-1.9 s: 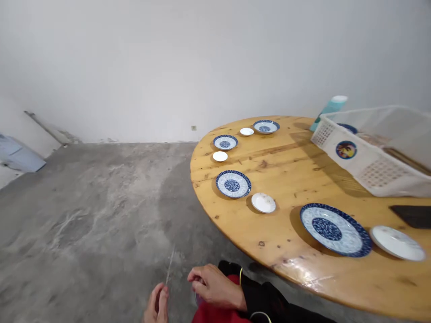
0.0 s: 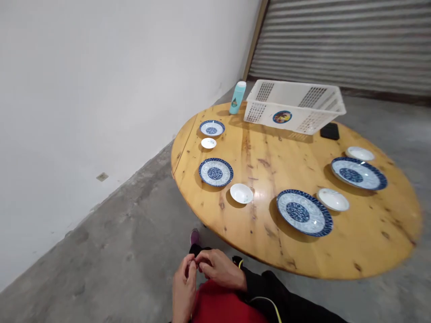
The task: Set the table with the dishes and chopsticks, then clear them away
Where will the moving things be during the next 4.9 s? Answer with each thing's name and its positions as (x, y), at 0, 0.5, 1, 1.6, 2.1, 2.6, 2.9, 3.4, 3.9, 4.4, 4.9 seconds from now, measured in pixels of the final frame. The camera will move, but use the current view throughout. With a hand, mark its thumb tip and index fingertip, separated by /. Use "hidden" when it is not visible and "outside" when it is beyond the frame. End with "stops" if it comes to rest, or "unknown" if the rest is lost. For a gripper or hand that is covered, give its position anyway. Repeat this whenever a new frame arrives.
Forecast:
blue and white patterned plate: (212, 129) (212, 129) (212, 129) (215, 126) (216, 119) (216, 167) (216, 177) (218, 174) (218, 174) (218, 171) (207, 174)
left hand: (193, 262)/(196, 258) (174, 194)/(175, 198) (185, 145)/(186, 150) (204, 124)/(203, 126) (203, 117)/(202, 119) (206, 150)/(201, 153) (207, 159)/(200, 157) (210, 156)/(203, 157) (211, 156)/(203, 157) (214, 155)/(211, 156) (205, 156)/(207, 160)
right hand: (203, 266)/(194, 271) (185, 196)/(180, 197) (194, 176)/(192, 180) (193, 162)/(193, 168) (202, 166)/(202, 169) (220, 167)/(220, 171) (220, 180)/(218, 184) (223, 178)/(228, 182) (223, 180)/(231, 183) (224, 174)/(223, 176) (208, 179)/(213, 178)

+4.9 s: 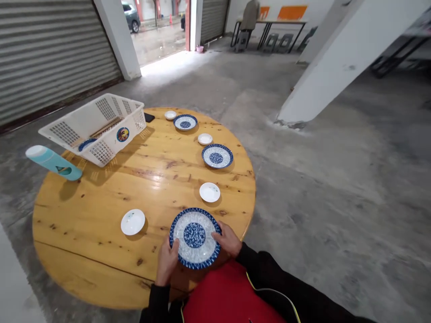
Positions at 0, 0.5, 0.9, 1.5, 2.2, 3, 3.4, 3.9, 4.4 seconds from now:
blue and white patterned plate: (195, 237) (214, 252) (296, 232) (308, 191) (245, 146) (223, 148) (221, 148) (221, 147) (229, 145)
left hand: (177, 238)/(178, 235) (191, 250)/(192, 246) (261, 234)/(256, 229) (278, 196)/(274, 198) (231, 160)/(233, 164) (214, 163)/(211, 165) (214, 164)/(208, 166) (212, 162)/(211, 167) (221, 157)/(220, 163)
right hand: (213, 235)/(208, 228) (229, 248)/(226, 244) (297, 227)/(295, 230) (309, 191)/(308, 196) (250, 147)/(251, 150) (227, 150)/(222, 147) (226, 152)/(220, 148) (222, 150)/(222, 152) (227, 149)/(223, 151)

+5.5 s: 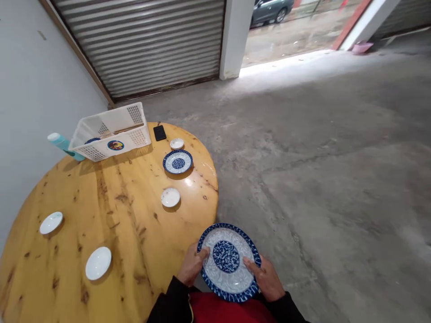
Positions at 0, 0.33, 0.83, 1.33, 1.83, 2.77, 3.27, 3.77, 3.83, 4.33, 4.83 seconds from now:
blue and white patterned plate: (228, 259) (276, 250) (253, 202) (217, 171) (189, 161) (182, 165) (182, 166) (181, 165) (181, 165) (180, 165) (186, 168)
left hand: (210, 249)/(213, 251) (257, 240)/(253, 245) (238, 198)/(238, 203) (203, 173)/(205, 176) (178, 169)/(180, 169) (172, 173)/(173, 175) (172, 173)/(168, 175) (172, 173)/(166, 174) (172, 171)/(166, 174) (172, 164)/(173, 169) (177, 168)/(174, 177)
right hand: (243, 256)/(239, 254) (291, 244)/(284, 245) (262, 194)/(260, 198) (222, 162)/(221, 167) (193, 151)/(193, 156) (188, 158)/(186, 158) (187, 157)/(183, 156) (186, 157)/(182, 154) (186, 157)/(183, 154) (182, 159)/(181, 161) (185, 159)/(186, 163)

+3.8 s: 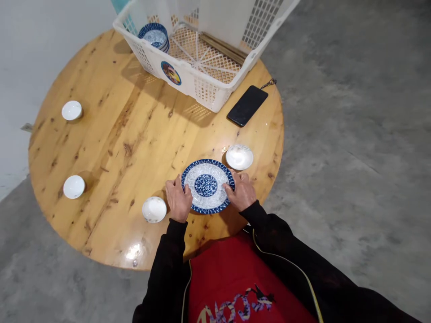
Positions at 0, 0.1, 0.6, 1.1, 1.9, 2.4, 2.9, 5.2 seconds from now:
blue and white patterned plate: (207, 186) (206, 187) (203, 187) (195, 213) (236, 235) (340, 242) (347, 170) (207, 86)
left hand: (186, 185)/(181, 175) (187, 184)/(181, 175) (192, 185)/(192, 182) (179, 214)/(177, 200) (235, 238)/(227, 219) (365, 249)/(335, 225) (368, 170)/(341, 155) unknown
right hand: (225, 184)/(228, 170) (224, 183)/(229, 170) (217, 182)/(216, 177) (209, 207)/(209, 200) unknown

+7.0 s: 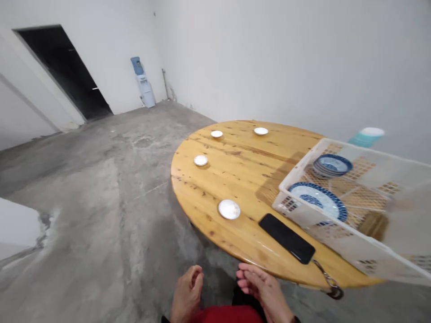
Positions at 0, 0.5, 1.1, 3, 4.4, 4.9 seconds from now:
small white saucer: (261, 131) (261, 131) (261, 131) (261, 131) (261, 131) (269, 127)
left hand: (203, 274)/(206, 276) (150, 267)/(156, 268) (133, 204)/(135, 209) (180, 127)/(181, 131) (241, 118)/(238, 119) (266, 121)/(263, 122)
right hand: (241, 270)/(240, 268) (163, 261)/(164, 261) (148, 192)/(147, 193) (182, 126)/(183, 126) (199, 123)/(199, 130) (204, 122)/(202, 129)

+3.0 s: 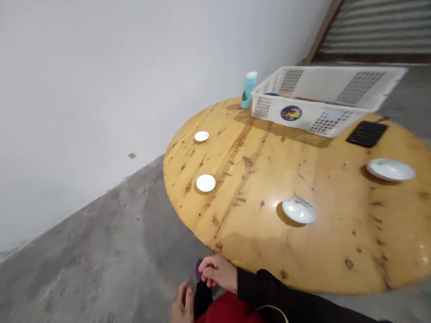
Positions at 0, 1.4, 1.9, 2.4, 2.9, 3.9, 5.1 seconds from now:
small white saucer: (201, 136) (201, 136) (204, 135) (206, 159) (209, 181) (204, 197) (316, 257)
left hand: (192, 288)/(192, 284) (190, 153)/(189, 157) (199, 134)/(199, 137) (199, 154)/(198, 157) (202, 172)/(202, 175) (202, 186)/(198, 188) (307, 248)/(304, 250)
right hand: (203, 275)/(200, 272) (209, 214)/(212, 221) (203, 204)/(206, 214) (212, 187)/(214, 194) (213, 184)/(218, 182) (209, 203)/(207, 203) (344, 270)/(332, 269)

